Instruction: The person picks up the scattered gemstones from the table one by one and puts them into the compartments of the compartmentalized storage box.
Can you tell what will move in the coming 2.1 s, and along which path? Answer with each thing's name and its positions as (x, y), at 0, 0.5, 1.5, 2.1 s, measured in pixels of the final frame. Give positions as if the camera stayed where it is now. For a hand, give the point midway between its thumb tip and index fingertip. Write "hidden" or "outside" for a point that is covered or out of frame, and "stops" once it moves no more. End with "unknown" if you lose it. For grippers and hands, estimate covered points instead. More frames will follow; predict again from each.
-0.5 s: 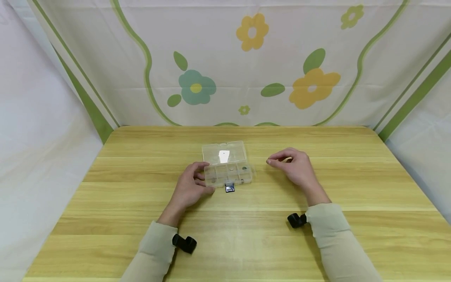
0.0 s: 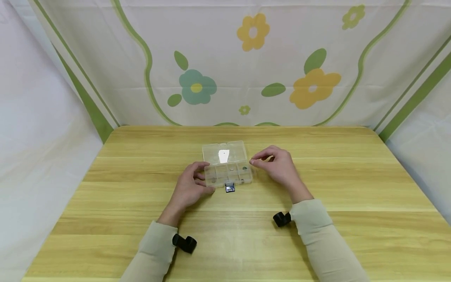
tiny gemstone: (250, 162) (238, 164) (219, 167) (211, 172)
right hand: (253, 161) (239, 164) (218, 168) (212, 172)

